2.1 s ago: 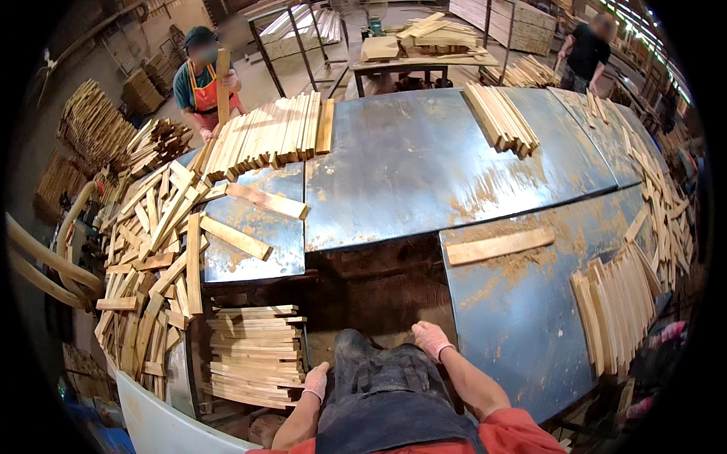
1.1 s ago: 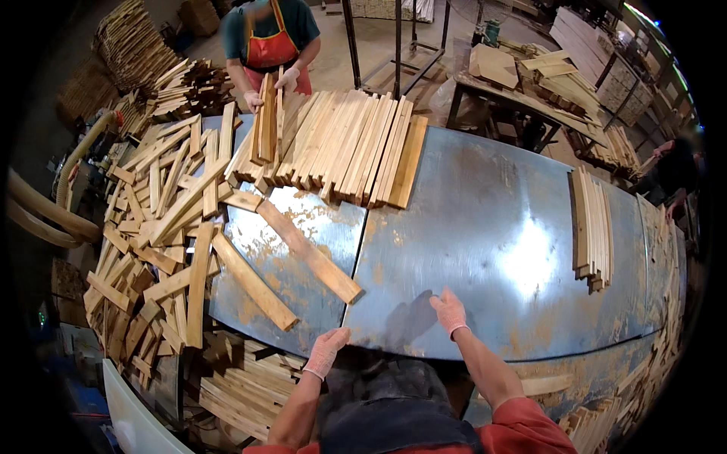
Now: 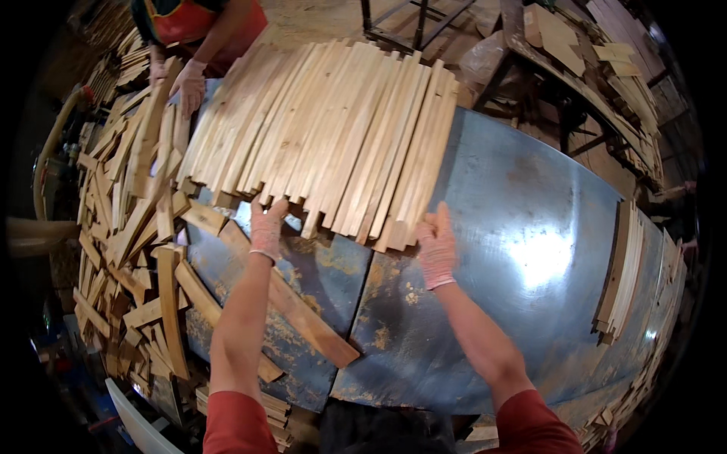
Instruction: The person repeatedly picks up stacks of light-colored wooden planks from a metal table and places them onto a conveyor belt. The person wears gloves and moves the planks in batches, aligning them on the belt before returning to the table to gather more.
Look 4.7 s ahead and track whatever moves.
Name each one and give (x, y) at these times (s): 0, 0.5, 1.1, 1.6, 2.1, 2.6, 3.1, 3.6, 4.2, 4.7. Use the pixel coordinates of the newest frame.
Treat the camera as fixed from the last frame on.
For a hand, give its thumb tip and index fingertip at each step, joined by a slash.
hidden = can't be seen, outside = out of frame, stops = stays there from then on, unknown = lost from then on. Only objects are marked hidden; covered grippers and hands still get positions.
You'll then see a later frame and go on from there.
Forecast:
stack of light wooden planks: (369, 148) (388, 152) (429, 207) (467, 321) (464, 326) (471, 342) (387, 401) outside outside outside
left hand: (283, 203)/(269, 194) (324, 236)/(299, 215) (384, 303)/(360, 281) (403, 400)/(384, 369) (407, 331)/(382, 310) (422, 356)/(415, 339) (340, 441)/(330, 417) outside outside outside
right hand: (422, 223)/(437, 206) (444, 207)/(454, 205) (487, 255)/(489, 247) (514, 353)/(514, 345) (517, 322)/(523, 307) (516, 340)/(511, 331) (471, 386)/(466, 363) outside outside outside

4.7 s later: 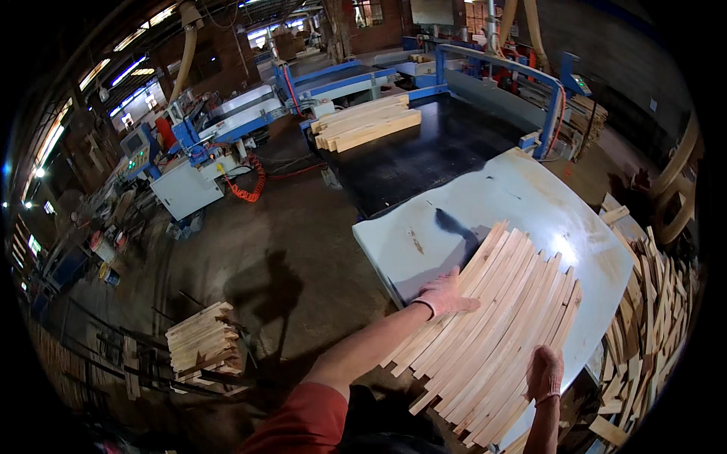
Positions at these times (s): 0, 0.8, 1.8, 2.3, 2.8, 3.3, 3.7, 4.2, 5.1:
stack of light wooden planks: (498, 335) (435, 254) (395, 157) (397, 158) (393, 159) (386, 162) (386, 162) hidden hidden
left hand: (474, 306)/(452, 270) (420, 218)/(418, 196) (385, 144)/(383, 133) (389, 141)/(388, 131) (379, 147)/(384, 138) (336, 267)/(342, 275) (351, 302)/(351, 298) (403, 369)/(406, 361) (447, 426)/(450, 419)
right hand: (543, 350)/(548, 341) (472, 279)/(473, 280) (417, 162)/(425, 168) (399, 177)/(416, 188) (330, 246)/(340, 259) (318, 341)/(318, 348) (298, 375)/(294, 374) (313, 403)/(309, 400) outside

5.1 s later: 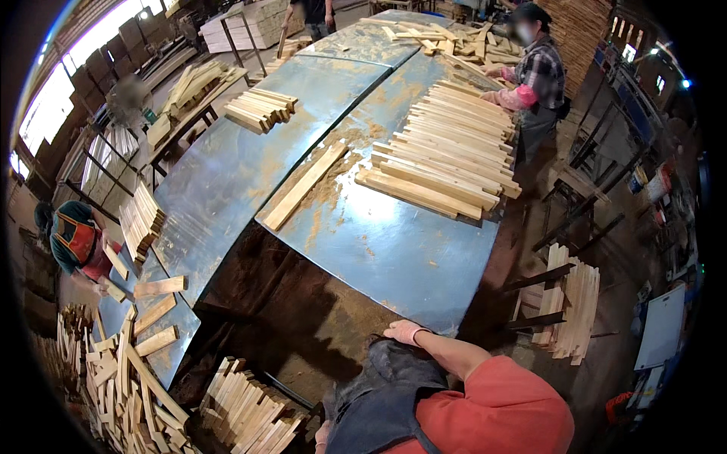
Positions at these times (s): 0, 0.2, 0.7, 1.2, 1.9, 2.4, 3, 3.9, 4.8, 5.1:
stack of uneven pale wooden planks: (437, 173) (437, 173) (437, 173) (437, 173) (437, 173) (437, 173) (447, 173) (425, 196) (440, 204) (434, 213)
left hand: (333, 420)/(333, 422) (315, 397)/(322, 402) (323, 364)/(327, 371) (368, 414)/(374, 419) (403, 323)/(407, 331) (432, 250)/(435, 255) (425, 213)/(425, 219) (378, 230)/(364, 235) (418, 236)/(410, 241) (425, 263)/(410, 265)
right hand: (387, 334)/(389, 333) (385, 328)/(386, 327) (427, 351)/(435, 351) (469, 376)/(474, 378) (512, 245)/(515, 249) (512, 169)/(519, 168) (506, 159)/(506, 160) (477, 160)/(477, 158) (472, 182)/(466, 185) (473, 185)/(462, 190)

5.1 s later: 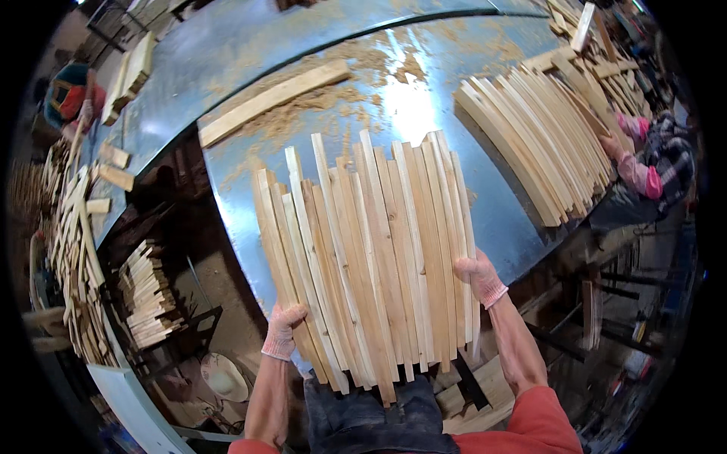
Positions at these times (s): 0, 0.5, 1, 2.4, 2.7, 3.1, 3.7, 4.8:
stack of uneven pale wooden planks: (366, 261) (217, 344) (162, 424) outside outside (173, 448) (166, 440) (166, 440)
left hand: (304, 311)/(302, 289) (220, 437)/(202, 407) outside outside outside outside outside outside
right hand: (457, 263)/(448, 244) (289, 378)/(266, 320) (148, 444)/(141, 420) (141, 442)/(146, 435) outside/(147, 443) outside outside outside

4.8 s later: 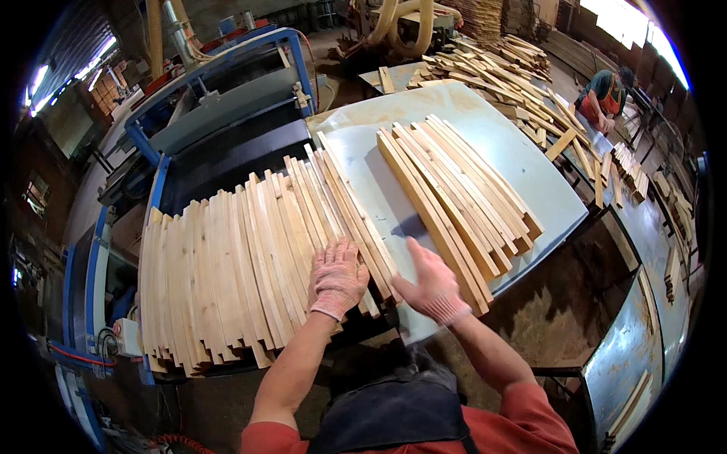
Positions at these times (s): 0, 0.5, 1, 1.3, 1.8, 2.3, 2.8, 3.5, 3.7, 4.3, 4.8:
small bunch of pale wooden planks: (341, 221) (331, 224) (329, 234) (329, 234) (335, 233) (333, 216) (290, 126) (290, 126) (290, 126) (290, 126) hidden
left hand: (363, 268)/(350, 243) (367, 273)/(351, 245) (257, 288)/(244, 263) (167, 338)/(153, 322) (136, 329)/(121, 322) (123, 332)/(115, 326) (294, 409)/(294, 409) (312, 392)/(318, 397) (323, 381)/(326, 387) (375, 389)/(370, 389) (432, 343)/(439, 338)
right hand: (396, 279)/(414, 242) (378, 224)/(389, 206) (403, 228)/(403, 197) (399, 213)/(403, 184) (362, 238)/(368, 234) (347, 236)/(362, 223) (360, 271)/(368, 252) (402, 377)/(405, 367) (453, 399)/(452, 395) (480, 402)/(481, 403) (483, 384)/(485, 386)

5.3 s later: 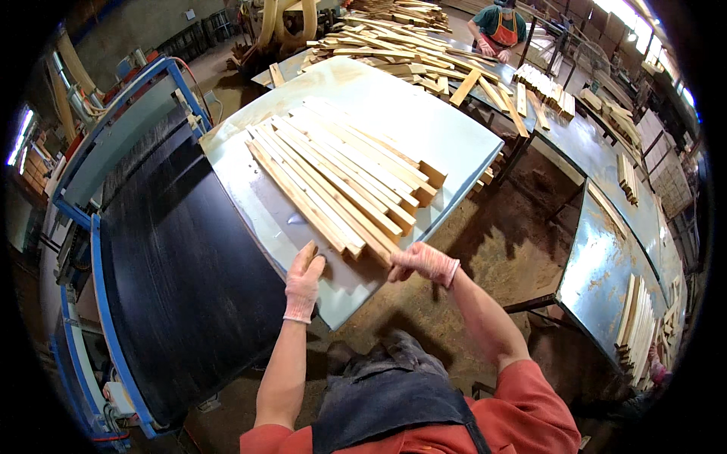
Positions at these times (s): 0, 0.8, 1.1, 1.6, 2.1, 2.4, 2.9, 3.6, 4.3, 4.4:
stack of uneven pale wooden planks: (341, 184) (337, 176) (341, 176) (247, 239) (154, 332) (143, 337) (139, 333) hidden hidden hidden
left hand: (319, 259)/(312, 244) (329, 245)/(316, 230) (334, 241)/(301, 228) (245, 312)/(211, 301) (235, 440)/(232, 442) (325, 429)/(337, 425) (294, 401)/(305, 406) (383, 309)/(374, 310) (462, 226)/(451, 229) (472, 218)/(462, 222)
right hand: (390, 257)/(392, 274) (395, 139)/(402, 131) (368, 135)/(382, 145) (288, 228)/(293, 219) (169, 325)/(186, 319) (156, 325)/(169, 313) (305, 388)/(301, 375) (487, 347)/(486, 352) (514, 306)/(510, 309) (515, 297)/(509, 302)

